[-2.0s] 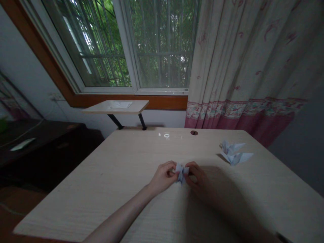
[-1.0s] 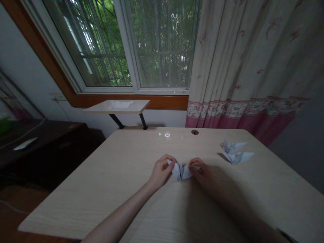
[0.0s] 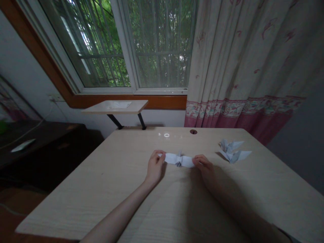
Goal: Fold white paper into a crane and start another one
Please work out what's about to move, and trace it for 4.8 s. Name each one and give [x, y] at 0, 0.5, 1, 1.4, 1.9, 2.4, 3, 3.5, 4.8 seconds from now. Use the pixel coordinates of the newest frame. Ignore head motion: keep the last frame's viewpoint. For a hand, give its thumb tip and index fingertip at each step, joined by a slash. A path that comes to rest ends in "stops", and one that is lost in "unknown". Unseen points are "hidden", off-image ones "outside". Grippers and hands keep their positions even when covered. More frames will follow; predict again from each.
white origami paper crane: [179, 160] [179, 163] [180, 166] [180, 165] [179, 166] [181, 167] stops
left hand: [164, 154]/[166, 156] [164, 156]/[166, 158] [167, 160]/[173, 160] [175, 167]/[176, 166] [173, 163]/[175, 163] [175, 164]/[177, 166] [173, 166]/[180, 159] [173, 166]/[177, 163] [177, 165]/[177, 168]
right hand: [194, 160]/[194, 165] [192, 161]/[192, 166] [193, 161]/[193, 167] [192, 161]/[192, 167] [202, 159]/[195, 169] [186, 167]/[187, 167] [187, 168]/[187, 167] [187, 168]/[188, 170] [187, 170]/[188, 171]

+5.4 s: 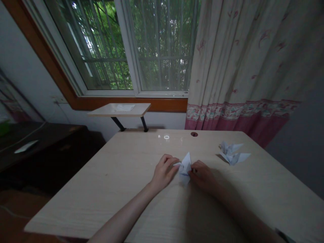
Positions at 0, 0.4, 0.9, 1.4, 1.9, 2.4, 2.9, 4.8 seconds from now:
white origami paper crane: [185, 168] [195, 162] [218, 165] [236, 169] [232, 167] [233, 168] [236, 169] [235, 170]
left hand: [178, 166]/[179, 161] [187, 180]/[193, 171] [209, 170]/[209, 170] [219, 168]/[223, 167] [220, 170]/[222, 163] [213, 167]/[215, 157] [184, 170]/[187, 164] unknown
right hand: [191, 171]/[191, 174] [200, 164]/[201, 169] [224, 170]/[225, 171] [240, 174]/[241, 173] [238, 173]/[239, 172] [239, 171]/[242, 167] [222, 182]/[219, 173] [237, 177]/[244, 165]

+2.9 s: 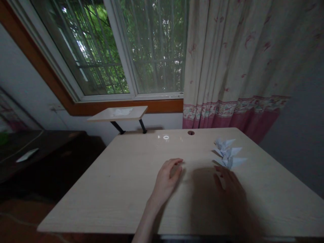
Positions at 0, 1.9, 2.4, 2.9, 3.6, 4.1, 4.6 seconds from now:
white origami paper crane: [228, 163] [228, 164] [228, 164] [203, 205] [189, 196] [187, 189] [194, 191]
right hand: [216, 175]/[214, 168] [231, 170]/[236, 159] [222, 168]/[222, 163] [209, 202]/[205, 185] [193, 201]/[190, 185] [192, 191]/[190, 183] [195, 195]/[195, 191]

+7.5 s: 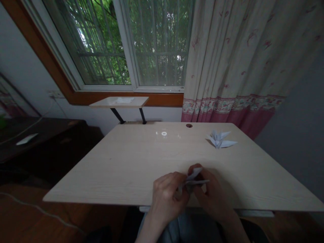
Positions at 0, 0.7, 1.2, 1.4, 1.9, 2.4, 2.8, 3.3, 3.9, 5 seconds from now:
white origami paper crane: [192, 180] [191, 197] [195, 203] [196, 205] [190, 197] [184, 192] [180, 180] [183, 178] [185, 175] [140, 152]
left hand: [184, 185]/[188, 184] [184, 205]/[192, 202] [183, 188]/[181, 186] [187, 190]/[182, 185] [180, 181]/[179, 177] [171, 177]/[168, 179] [169, 163]/[165, 165] [165, 166]/[159, 166] [165, 158]/[169, 157] [151, 157]/[148, 147]
right hand: [195, 185]/[188, 179] [198, 201]/[195, 202] [202, 187]/[201, 191] [205, 193]/[203, 197] [195, 178]/[189, 179] [188, 176]/[195, 188] [206, 206]/[200, 200] [205, 167]/[203, 151] [187, 150]/[186, 152] [217, 143]/[224, 140]

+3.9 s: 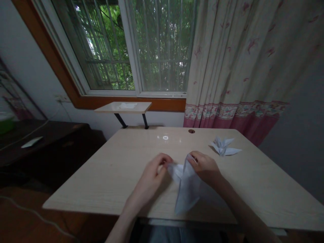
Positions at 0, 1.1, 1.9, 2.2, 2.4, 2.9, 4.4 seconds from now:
white origami paper crane: [189, 185] [143, 157] stops
white origami paper crane: [223, 151] [223, 148] [203, 208] [208, 225] [211, 236] [206, 240] [208, 210]
left hand: [169, 166]/[173, 165] [153, 163]/[150, 152] [195, 207]/[197, 196] [196, 224]/[199, 207] [197, 225]/[200, 211] [195, 215]/[191, 218] [196, 209]/[197, 203]
right hand: [190, 157]/[189, 159] [222, 151]/[229, 148] [202, 198]/[193, 198] [204, 207]/[198, 211] [206, 211]/[201, 213] [204, 219]/[199, 225] [207, 213]/[211, 205]

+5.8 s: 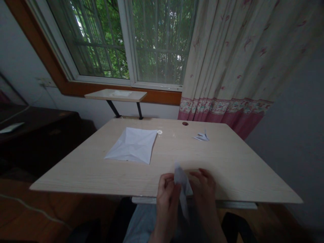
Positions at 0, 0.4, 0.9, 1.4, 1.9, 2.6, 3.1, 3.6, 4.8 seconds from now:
white origami paper crane: [182, 186] [187, 180] [194, 187] [190, 192] [192, 195] [182, 199] [183, 206] [173, 183] [134, 142]
left hand: [178, 183]/[183, 184] [180, 189]/[184, 190] [179, 191]/[187, 196] [182, 193]/[184, 193] [184, 198]/[186, 196] [174, 183]/[177, 180] [165, 198]/[165, 199] [153, 170]/[145, 170] [127, 139]/[128, 140]
right hand: [192, 178]/[192, 175] [189, 187]/[185, 193] [195, 191]/[187, 185] [197, 203]/[189, 180] [192, 197]/[192, 193] [189, 192]/[188, 191] unknown

